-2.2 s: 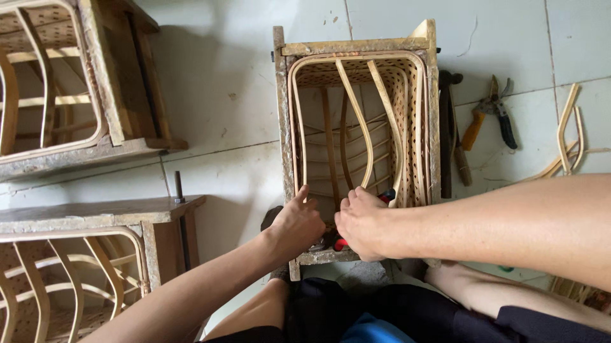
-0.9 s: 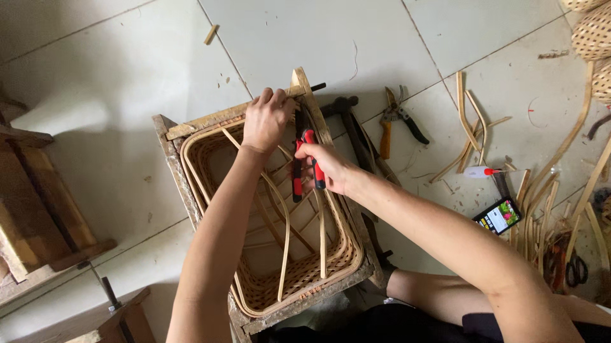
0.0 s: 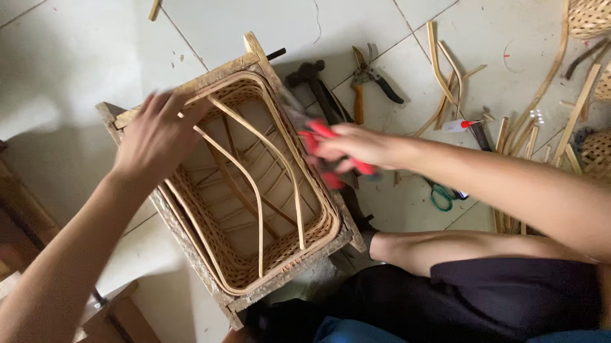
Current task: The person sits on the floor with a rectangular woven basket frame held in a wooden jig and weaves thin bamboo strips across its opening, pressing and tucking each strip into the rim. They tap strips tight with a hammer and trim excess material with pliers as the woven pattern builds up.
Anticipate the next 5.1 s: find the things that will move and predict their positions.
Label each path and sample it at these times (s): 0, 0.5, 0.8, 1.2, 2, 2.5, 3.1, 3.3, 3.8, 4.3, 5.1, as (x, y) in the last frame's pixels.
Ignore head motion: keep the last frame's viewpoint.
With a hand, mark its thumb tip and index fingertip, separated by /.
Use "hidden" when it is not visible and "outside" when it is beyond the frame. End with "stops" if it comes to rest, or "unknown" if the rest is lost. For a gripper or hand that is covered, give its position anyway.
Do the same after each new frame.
woven basket in wooden jig: (243, 181) (242, 181) (233, 174) (210, 128) (225, 191) (234, 185) (234, 185) (230, 187) (258, 193) (255, 199) (252, 195)
red-handled pliers: (317, 138) (372, 208) (371, 190) (360, 68) (386, 172) (350, 88) (370, 171) (371, 174) (388, 132) (311, 132) (298, 127)
dark hammer: (327, 103) (327, 103) (327, 103) (327, 103) (327, 103) (341, 76) (349, 69) stops
left hand: (193, 130)/(205, 97) (171, 203)/(196, 186) (159, 204)/(190, 184) (175, 190)/(191, 163) (276, 256)/(257, 228) (239, 114)/(238, 101) (164, 227)/(103, 200) (165, 233)/(156, 249) (248, 286)/(237, 291) (260, 101)/(253, 80) (260, 101)/(260, 89)
right hand: (319, 151)/(318, 150) (385, 236)/(372, 219) (364, 195)/(360, 187) (346, 67)/(345, 61) (379, 180)/(386, 170) (350, 88)/(354, 74) (370, 177)/(366, 168) (362, 175)/(358, 173) (378, 131)/(377, 130) (308, 142)/(304, 144) (291, 136)/(291, 141)

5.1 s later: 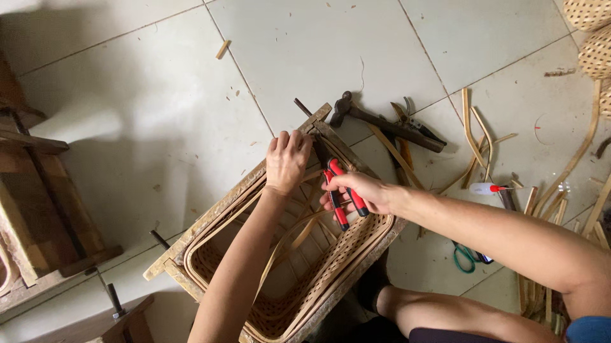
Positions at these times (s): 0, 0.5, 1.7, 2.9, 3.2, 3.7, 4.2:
red-handled pliers: (336, 179) (338, 176) (341, 174) (346, 189) stops
left hand: (302, 148)/(304, 138) (304, 151)/(304, 138) (300, 152)/(301, 140) (315, 147)/(325, 136) (319, 148)/(323, 140) stops
right hand: (328, 187)/(327, 190) (331, 181)/(331, 190) (331, 179)/(334, 186) (348, 185)/(334, 200) (342, 186)/(330, 195) (342, 193)/(332, 195) (340, 187)/(328, 195)

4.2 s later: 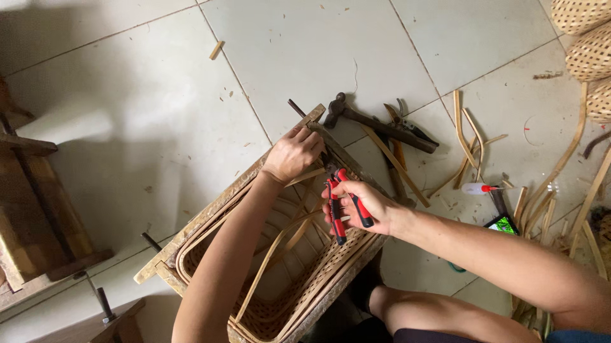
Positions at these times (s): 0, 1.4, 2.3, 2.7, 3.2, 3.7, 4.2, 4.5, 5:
red-handled pliers: (339, 186) (347, 189) (331, 180) (330, 180) (331, 178) (329, 169) (325, 166) (349, 179) (391, 260)
left hand: (312, 152)/(316, 143) (288, 148)/(291, 136) (294, 147)/(297, 140) (295, 150)/(298, 141) (295, 148)/(299, 138) (265, 167)/(276, 153) (261, 173)/(275, 151) (268, 164)/(271, 155) (334, 196)/(357, 181)
right hand: (334, 187)/(323, 195) (342, 202)/(344, 205) (322, 181)/(326, 189) (321, 183)/(326, 190) (325, 182)/(326, 189) (327, 181)/(332, 187) (323, 180)/(334, 184) (347, 190)/(350, 193) (387, 266)/(377, 264)

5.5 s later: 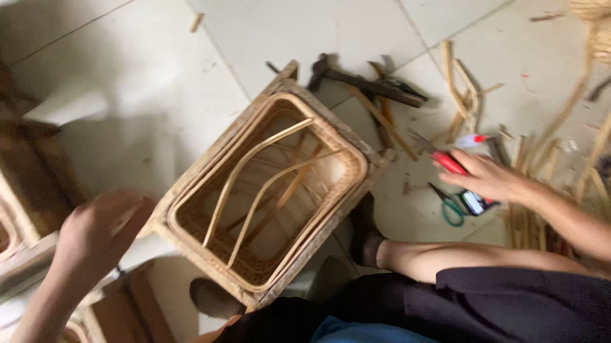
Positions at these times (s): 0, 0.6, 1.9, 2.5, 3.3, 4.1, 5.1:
woven basket in wooden jig: (269, 191) (269, 191) (244, 144) (237, 137) (240, 150) stops
red-handled pliers: (444, 160) (406, 209) (384, 198) stops
straight flat bamboo stick: (384, 124) (384, 124) (384, 124) (384, 124) (354, 92) (357, 110) (357, 110)
left hand: (143, 213)/(143, 206) (225, 275)/(224, 251) (192, 197)/(174, 193) (189, 193)/(170, 189) (234, 165)/(245, 139) (291, 226)/(280, 193) (292, 229)/(283, 198)
right hand: (444, 177)/(443, 162) (402, 201)/(413, 187) (346, 318)/(291, 291) (248, 226)/(194, 214) (347, 120)/(347, 100) (313, 221)/(299, 191) (318, 222)/(305, 199)

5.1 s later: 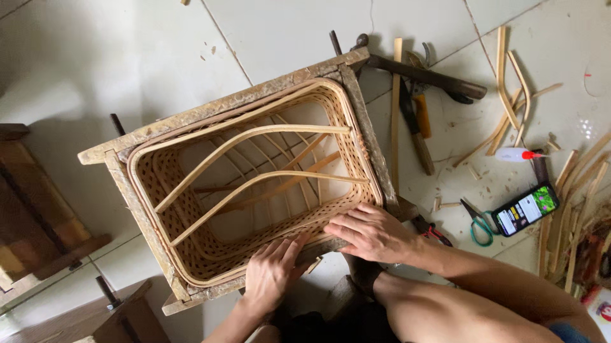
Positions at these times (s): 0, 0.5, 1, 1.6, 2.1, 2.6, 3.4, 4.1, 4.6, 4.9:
bent bamboo strip: (500, 84) (500, 84) (500, 84) (500, 84) (500, 84) (500, 84) (552, 88) (330, 159) stops
left hand: (313, 262)/(304, 228) (269, 287)/(269, 248) (304, 251)/(307, 237) (314, 264)/(301, 232) (307, 266)/(300, 234) (295, 275)/(291, 242) (309, 260)/(299, 233) (312, 263)/(302, 235) (263, 110)/(267, 122) (260, 98)/(277, 113)
right hand: (343, 253)/(329, 227) (345, 254)/(329, 226) (339, 241)/(329, 229) (337, 237)/(330, 232) (358, 248)/(337, 222) (480, 104)/(492, 87) outside (299, 97)/(296, 108) (296, 98)/(296, 104) (290, 90)/(291, 95)

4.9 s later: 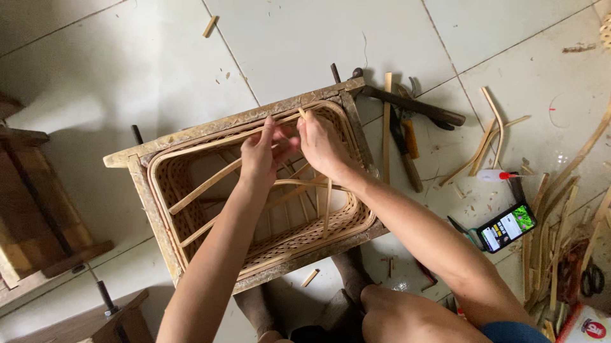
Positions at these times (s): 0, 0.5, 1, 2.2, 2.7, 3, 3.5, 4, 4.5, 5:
bent bamboo strip: (482, 146) (482, 146) (482, 146) (482, 146) (482, 146) (482, 146) (482, 146) (482, 146) (413, 124) (296, 186)
left hand: (268, 119)/(282, 132) (270, 121)/(280, 121) (259, 120)/(272, 124) (265, 109)/(272, 117) (266, 109)/(273, 121) (264, 114)/(269, 123) (260, 248)/(244, 232) (272, 287)/(267, 261) (284, 278)/(279, 250) (285, 277)/(279, 248)
right hand: (295, 112)/(296, 117) (296, 115)/(297, 118) (296, 113)/(298, 118) (313, 121)/(307, 106) (309, 117)/(308, 96) (305, 110)/(306, 95) (369, 132)/(370, 119) (446, 182)/(443, 178) (407, 128)/(404, 116) (276, 117)/(268, 130)

